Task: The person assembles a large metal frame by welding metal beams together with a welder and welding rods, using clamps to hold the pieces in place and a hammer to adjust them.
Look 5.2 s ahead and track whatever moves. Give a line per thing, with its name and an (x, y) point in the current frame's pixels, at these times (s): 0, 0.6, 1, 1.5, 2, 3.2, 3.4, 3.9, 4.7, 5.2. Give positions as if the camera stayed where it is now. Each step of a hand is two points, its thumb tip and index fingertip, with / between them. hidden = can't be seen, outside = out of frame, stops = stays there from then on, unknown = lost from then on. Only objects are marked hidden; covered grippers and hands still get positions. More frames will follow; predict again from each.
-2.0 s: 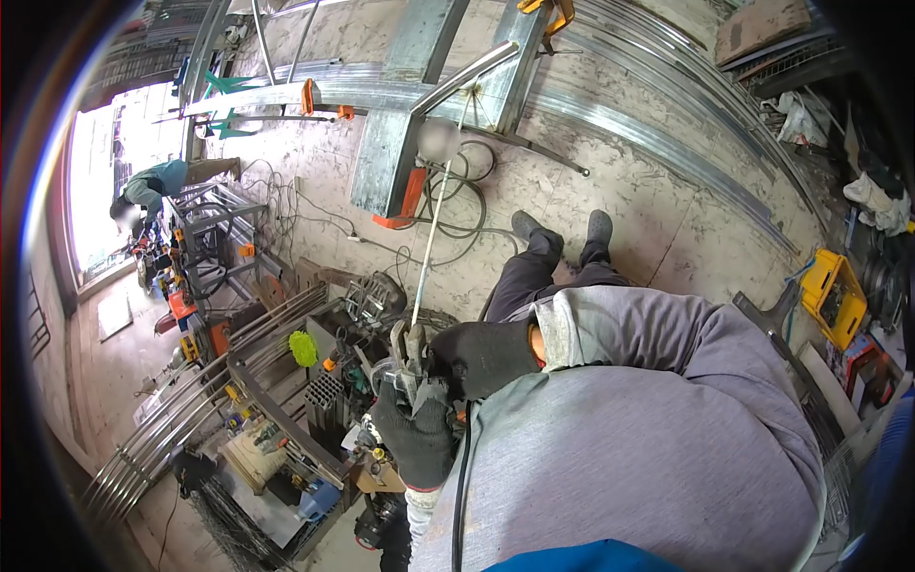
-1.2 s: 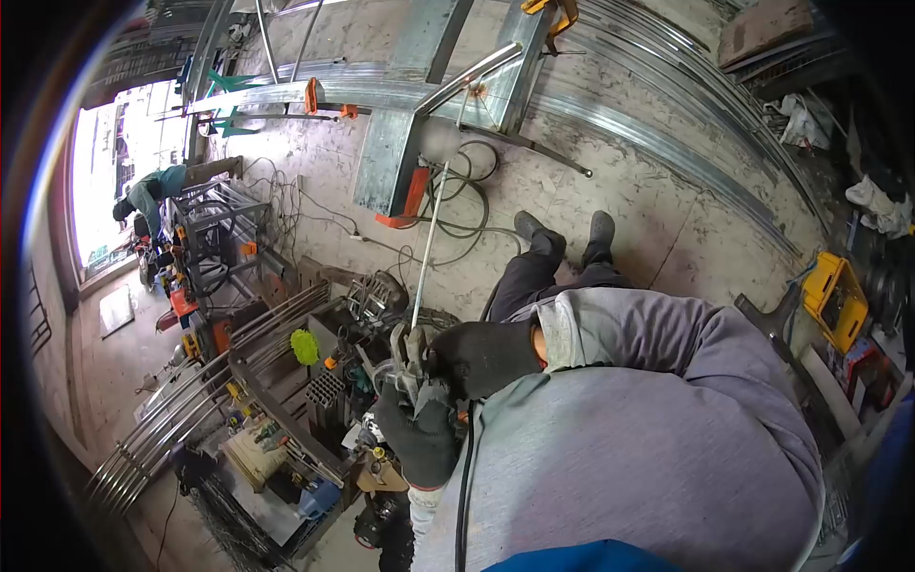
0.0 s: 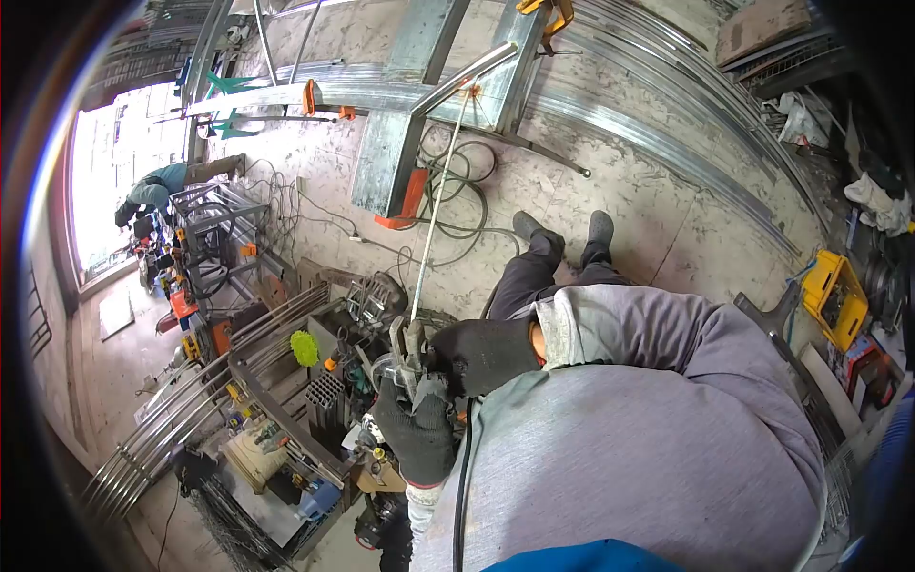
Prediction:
electrode holder with welding rod: (409, 365) (412, 366) (412, 366) (412, 366) (410, 365) (401, 365) (404, 366) (405, 367) (396, 386) (399, 370)
left hand: (438, 382)/(403, 363) (437, 382)/(409, 366) (435, 386)/(394, 370) (439, 387)/(401, 368) (435, 385)/(394, 366) (419, 388)/(387, 370) (429, 387)/(390, 370) (435, 385)/(397, 368) (414, 397)/(396, 367) (421, 390)/(392, 371)

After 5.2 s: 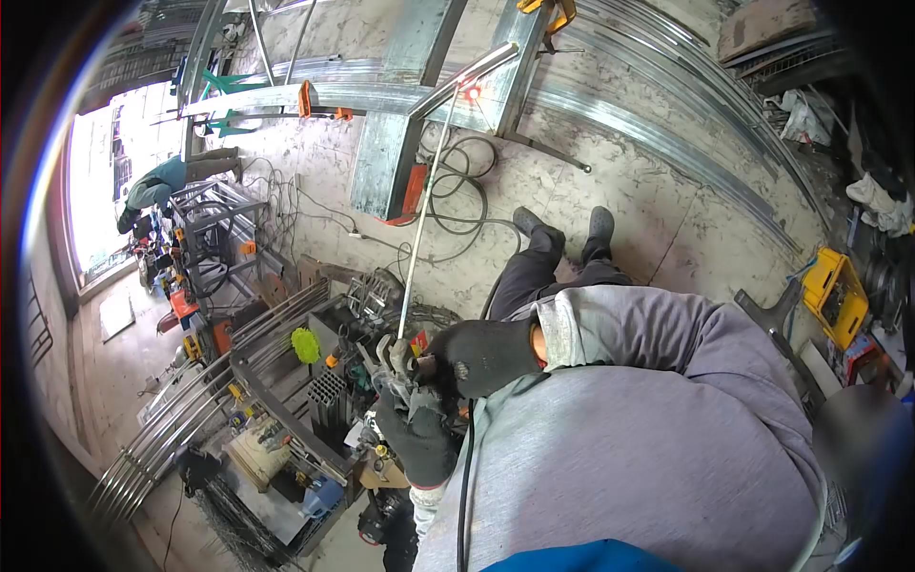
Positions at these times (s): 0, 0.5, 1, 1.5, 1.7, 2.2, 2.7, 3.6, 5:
electrode holder with welding rod: (402, 376) (395, 387) (292, 484) (261, 421) (257, 356) (238, 252) (365, 183) (376, 177) (376, 176)
left hand: (424, 396)/(395, 377) (400, 399)/(394, 374) (297, 463)/(284, 465) (268, 405)/(260, 410) (263, 345)/(259, 350) (248, 245)/(242, 241) (374, 178)/(369, 177) (381, 178)/(377, 179) (381, 177)/(378, 179)
right hand: (454, 382)/(435, 376) (451, 384)/(436, 377) (430, 375)/(409, 370) (359, 300)/(361, 302) (377, 253)/(380, 261) (396, 213)/(396, 212) (416, 159)/(417, 157) (396, 158)/(395, 155) (429, 158)/(432, 154)

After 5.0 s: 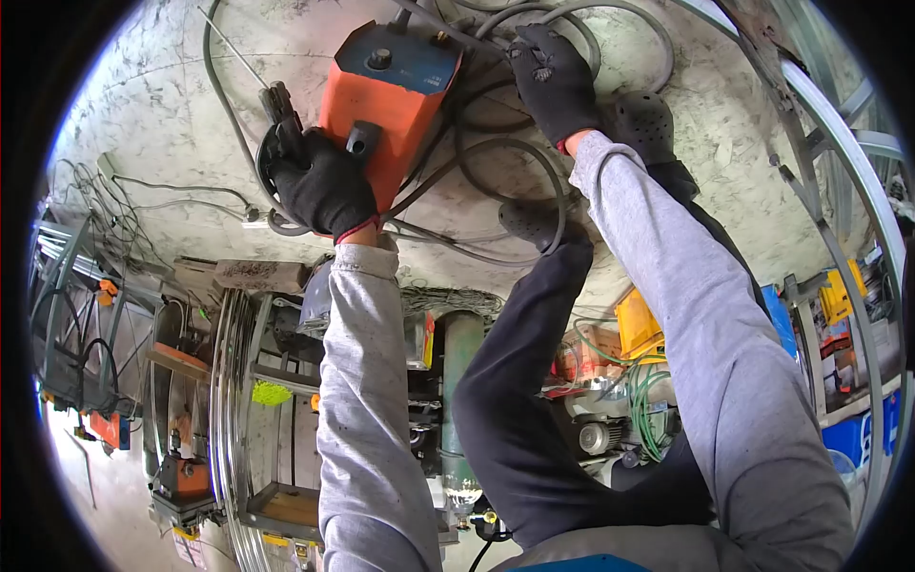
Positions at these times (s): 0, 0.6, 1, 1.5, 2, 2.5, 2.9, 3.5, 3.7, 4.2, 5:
electrode holder with welding rod: (286, 132) (286, 131) (286, 128) (269, 174) (328, 552) outside outside outside outside outside outside
orange portable welding machine: (375, 126) (376, 123) (380, 119) (368, 138) (377, 161) stops
left hand: (310, 131)/(295, 133) (310, 135)/(296, 132) (308, 135)/(294, 133) (300, 164)/(287, 157) (338, 555)/(323, 544) outside outside outside outside outside outside
right hand: (513, 47)/(517, 29) (388, 52)/(374, 38) (415, 41)/(421, 10) (568, 283)/(582, 247) outside unknown

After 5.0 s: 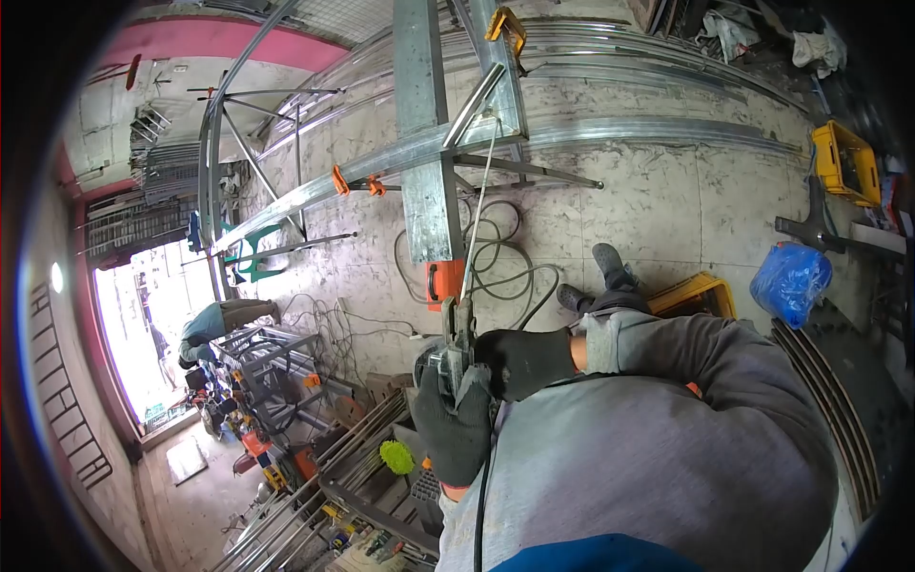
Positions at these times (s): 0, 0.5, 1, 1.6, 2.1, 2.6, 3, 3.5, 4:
electrode holder with welding rod: (455, 349) (456, 349) (454, 348) (440, 349) (417, 335) (422, 345) (445, 345) (449, 343) (399, 342)
left hand: (476, 368)/(463, 360) (475, 370)/(465, 357) (474, 372)/(464, 356) (449, 377)/(443, 359) (423, 376)/(405, 356) (433, 388)/(411, 368) (462, 380)/(436, 360) (463, 372)/(449, 355) (420, 368)/(436, 352)
right hand: (486, 389)/(486, 382) (492, 392)/(491, 385) (490, 395)/(488, 388) (489, 394)/(460, 383) (467, 403)/(442, 396) (468, 406)/(446, 400) (485, 403)/(456, 388) (487, 402)/(463, 388) (478, 388)/(461, 388)

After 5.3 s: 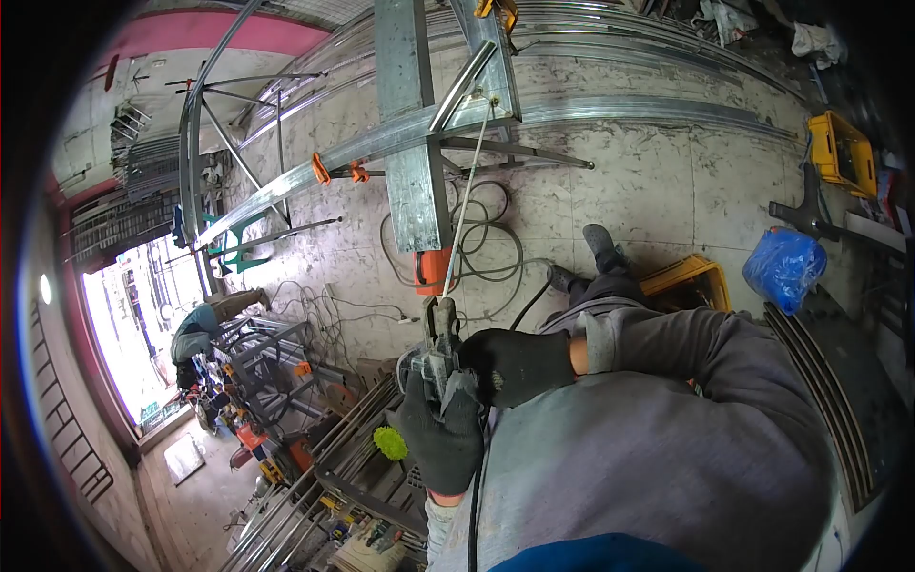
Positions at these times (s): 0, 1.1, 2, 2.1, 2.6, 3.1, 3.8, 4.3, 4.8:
electrode holder with welding rod: (440, 347) (363, 404) (363, 347) (369, 326) (354, 243) (374, 249) (376, 249) (370, 248) (360, 243)
left hand: (459, 383)/(435, 361) (391, 402)/(386, 386) (360, 349)/(367, 330) (362, 322)/(361, 310) (363, 228)/(369, 248) (375, 224)/(385, 244) (384, 231)/(389, 247) (382, 228)/(384, 248) (380, 218)/(358, 252)
right hand: (479, 397)/(467, 387) (468, 374)/(441, 359) (553, 273)/(524, 262) (572, 227)/(539, 208) (675, 77)/(653, 64) outside outside outside outside

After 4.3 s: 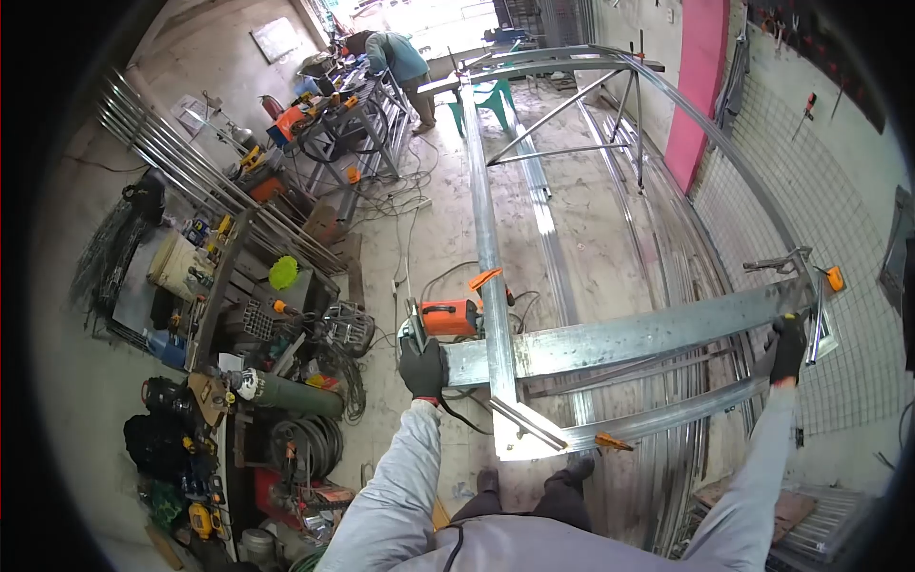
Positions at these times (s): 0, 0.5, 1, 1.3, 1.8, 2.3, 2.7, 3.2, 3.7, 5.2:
steel claw hammer with black grip: (786, 332) (552, 519) (469, 495) (477, 483) (488, 479) (490, 478) (486, 480) (486, 472) (488, 464) (486, 497)
right hand: (785, 320)/(780, 317) (603, 519)/(626, 498) (480, 500)/(496, 488) (497, 491)/(512, 475) (508, 484)/(525, 471) (510, 483)/(526, 471) (510, 485)/(527, 473) (517, 490)/(523, 484) (516, 472)/(521, 469) (525, 499)/(532, 491)

